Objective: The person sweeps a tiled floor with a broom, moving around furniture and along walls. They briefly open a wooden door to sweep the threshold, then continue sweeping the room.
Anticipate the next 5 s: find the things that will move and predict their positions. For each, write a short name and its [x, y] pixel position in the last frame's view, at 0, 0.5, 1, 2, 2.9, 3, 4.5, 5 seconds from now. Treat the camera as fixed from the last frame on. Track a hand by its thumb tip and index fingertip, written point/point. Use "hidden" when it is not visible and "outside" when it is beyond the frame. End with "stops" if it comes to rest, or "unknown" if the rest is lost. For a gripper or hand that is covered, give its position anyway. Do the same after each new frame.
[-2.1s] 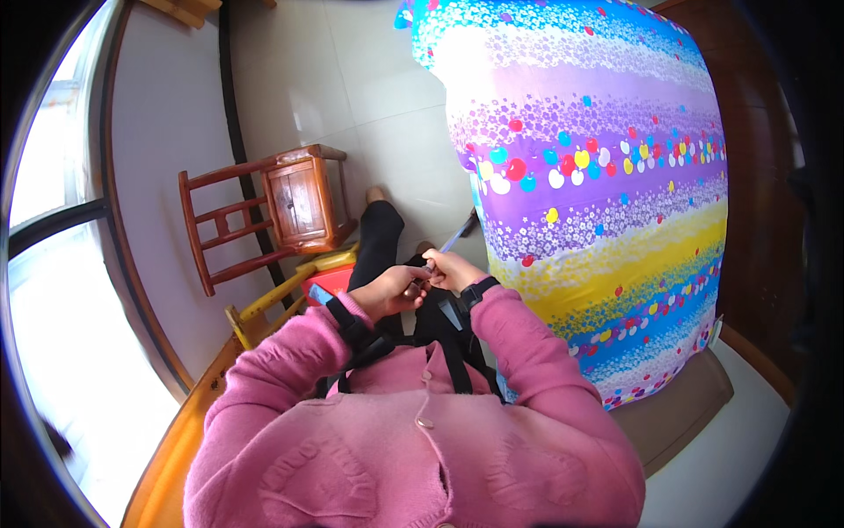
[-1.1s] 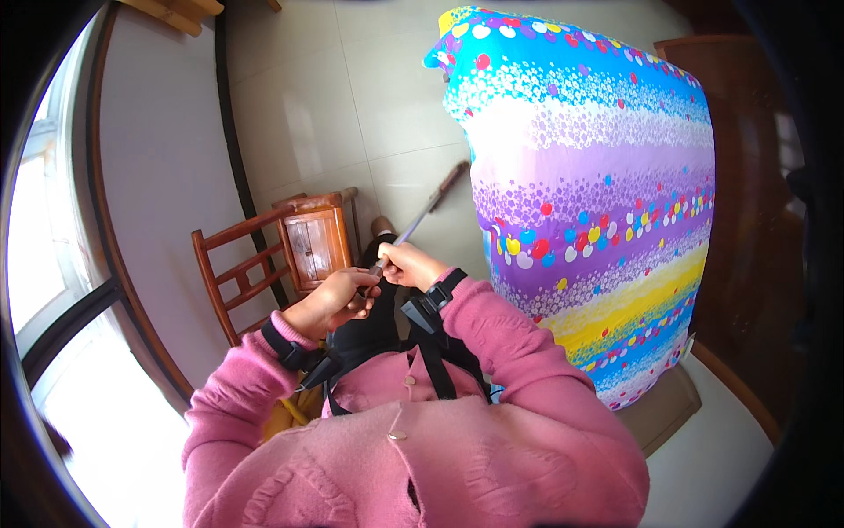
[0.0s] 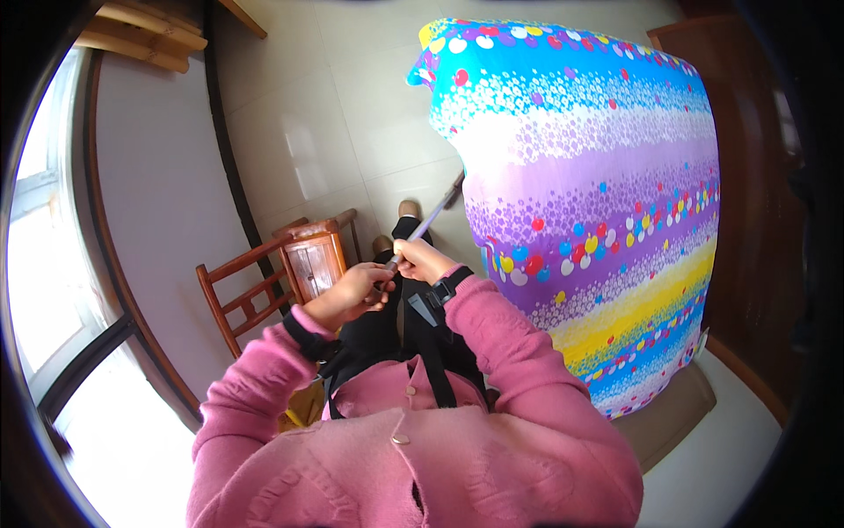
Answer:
brown broom with metal handle: [427, 223] [377, 143] [407, 155] [273, 17] [318, 32] [314, 39] [316, 17] [253, 81]
left hand: [391, 272]/[392, 276] [356, 206]/[356, 208] [370, 186]/[372, 196] [253, 37]/[252, 44] [362, 41]/[369, 47] [360, 47]/[366, 53] [358, 6]/[361, 24] [291, 72]/[294, 74]
right hand: [395, 252]/[403, 256] [351, 189]/[360, 197] [368, 194]/[375, 198] [262, 50]/[261, 59] [412, 20]/[410, 30] [418, 25]/[416, 34] outside [293, 39]/[287, 44]

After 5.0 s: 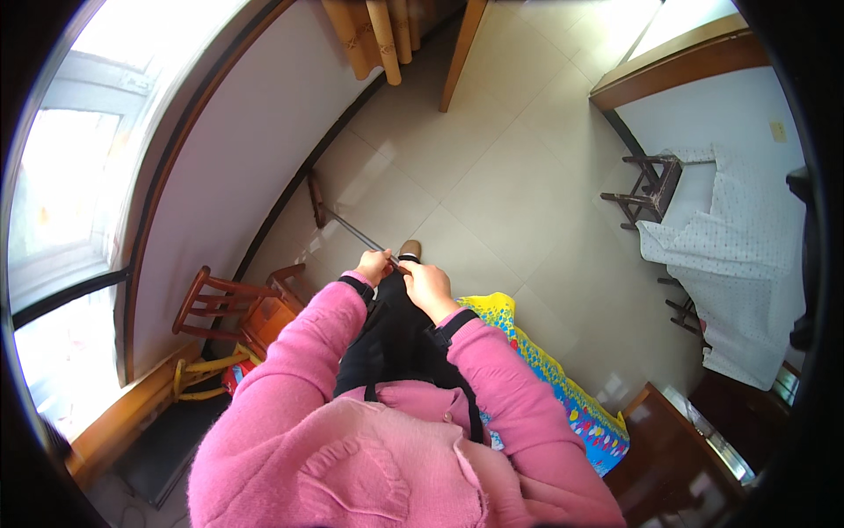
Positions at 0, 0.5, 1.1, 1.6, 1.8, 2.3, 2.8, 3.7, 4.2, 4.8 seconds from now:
brown broom with metal handle: [360, 236] [461, 207] [461, 233] [512, 253] [554, 224] [570, 241] [596, 203] [648, 163] [653, 137] [631, 95]
left hand: [392, 249]/[391, 255] [494, 245]/[490, 250] [490, 242]/[492, 248] [533, 256]/[536, 263] [587, 236]/[587, 242] [601, 248]/[600, 254] [619, 206]/[620, 211] [660, 164]/[664, 166] [661, 145]/[662, 151] [643, 109]/[646, 114]
right hand: [408, 276]/[404, 266] [507, 275]/[505, 263] [539, 258]/[529, 253] [576, 262]/[570, 259] [624, 252]/[618, 244] [639, 273]/[633, 264] [654, 218]/[648, 213] [694, 170]/[690, 163] [696, 159]/[693, 153] [675, 112]/[671, 109]

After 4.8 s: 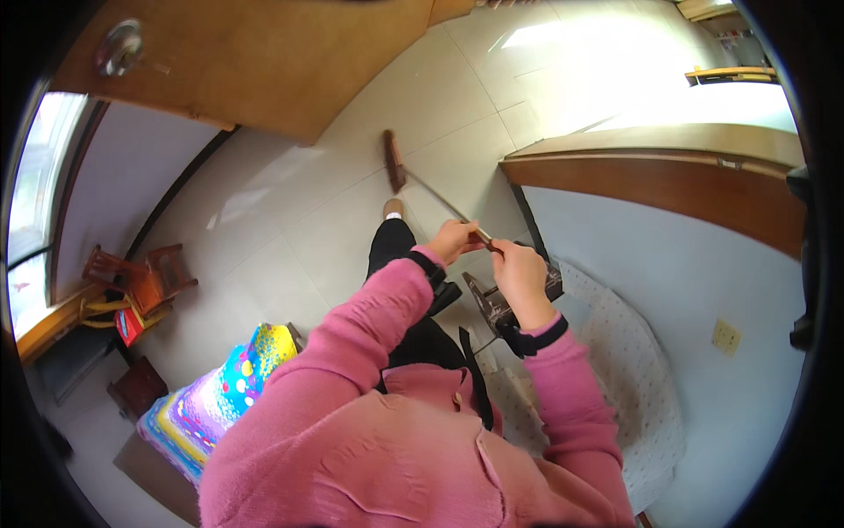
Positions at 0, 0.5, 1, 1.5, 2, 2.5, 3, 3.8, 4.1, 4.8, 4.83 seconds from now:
brown broom with metal handle: [444, 202] [459, 130] [479, 70] [545, 33] [548, 33] [547, 62] [515, 203] [508, 187] [503, 111] [572, 49] [575, 51]
left hand: [476, 221]/[480, 228] [488, 159]/[492, 168] [502, 95]/[507, 103] [548, 65]/[553, 72] [544, 63]/[545, 69] [528, 90]/[522, 97] [500, 198]/[492, 202] [480, 165]/[476, 169] [470, 80]/[467, 83] [550, 22]/[548, 24] [554, 21]/[552, 23]
right hand: [497, 252]/[496, 245] [520, 179]/[518, 171] [533, 96]/[530, 97] [575, 69]/[574, 67] [560, 54]/[561, 55] [537, 78]/[525, 81] [499, 184]/[489, 199] [474, 176]/[468, 179] [460, 99]/[459, 103] [535, 40]/[533, 41] [538, 40]/[535, 41]

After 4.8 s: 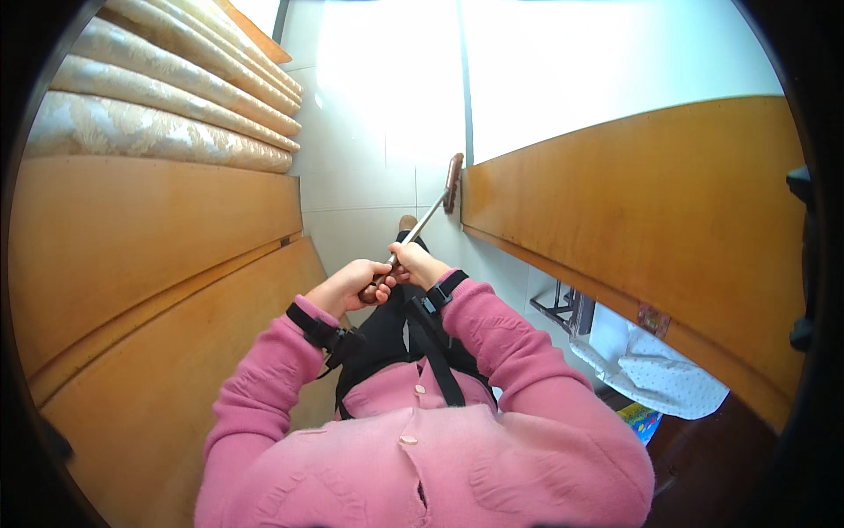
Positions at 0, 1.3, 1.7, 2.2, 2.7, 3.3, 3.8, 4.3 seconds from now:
brown broom with metal handle: [421, 224] [395, 81] [356, 41] [335, 12] [302, 50] [331, 44] [338, 46] outside
left hand: [388, 266]/[391, 275] [375, 100]/[378, 104] [346, 68]/[350, 71] [337, 40]/[348, 58] [357, 51]/[364, 54] [379, 45]/[388, 49] [381, 44]/[394, 47] outside
right hand: [391, 248]/[393, 258] [373, 107]/[374, 112] [339, 66]/[339, 79] [352, 41]/[353, 49] [373, 20]/[369, 26] [406, 13]/[402, 20] [400, 12]/[398, 17] outside

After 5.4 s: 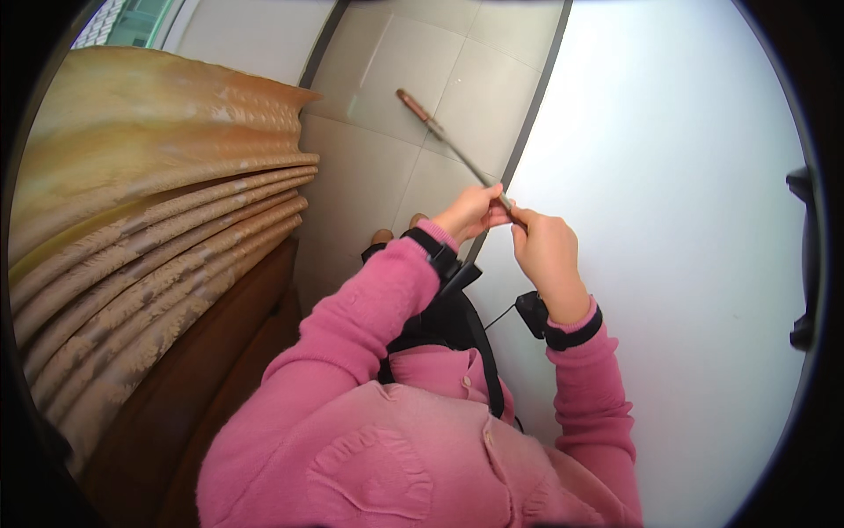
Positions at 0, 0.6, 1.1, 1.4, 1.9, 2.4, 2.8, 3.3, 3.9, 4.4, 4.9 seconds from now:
brown broom with metal handle: [468, 164] [458, 183] [368, 184] [323, 201] [342, 116] [365, 67] [348, 130] [448, 59] [447, 83] [491, 70] [530, 119]
left hand: [500, 184]/[508, 198] [495, 194]/[506, 206] [416, 187]/[422, 195] [364, 192]/[372, 196] [388, 117]/[396, 122] [408, 90]/[414, 102] [396, 143]/[401, 154] [475, 92]/[478, 104] [477, 110]/[480, 120] [498, 109]/[496, 119] [521, 150]/[511, 156]
right hand: [520, 223]/[517, 217] [526, 214]/[520, 206] [439, 203]/[436, 195] [383, 193]/[380, 189] [410, 102]/[409, 102] [416, 94]/[419, 91] [413, 151]/[413, 147] [491, 99]/[492, 96] [500, 112]/[498, 109] [512, 130]/[509, 129] [521, 132]/[519, 146]

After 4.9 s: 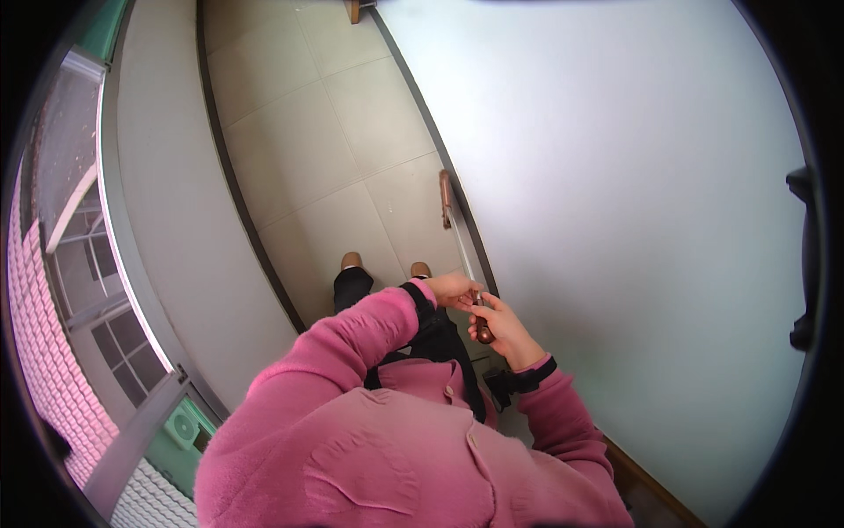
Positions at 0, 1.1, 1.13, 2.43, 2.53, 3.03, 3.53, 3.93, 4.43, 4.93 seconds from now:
brown broom with metal handle: [466, 259] [555, 309] [556, 315] [562, 128] [581, 138] [552, 173] [548, 124] [532, 129] [633, 247] [633, 247]
left hand: [480, 284]/[478, 297] [474, 327]/[468, 331] [474, 332]/[468, 336] [458, 233]/[455, 244] [471, 229]/[470, 240] [493, 172]/[500, 180] [507, 120]/[513, 125] [494, 112]/[503, 138] [558, 312]/[553, 310] [561, 443]/[550, 445]
right hand: [475, 304]/[478, 295] [469, 337]/[468, 334] [469, 341]/[468, 338] [492, 256]/[488, 253] [513, 249]/[510, 248] [544, 213]/[553, 206] [560, 245]/[561, 238] [561, 262]/[564, 256] [555, 396]/[554, 403] [542, 496]/[535, 482]

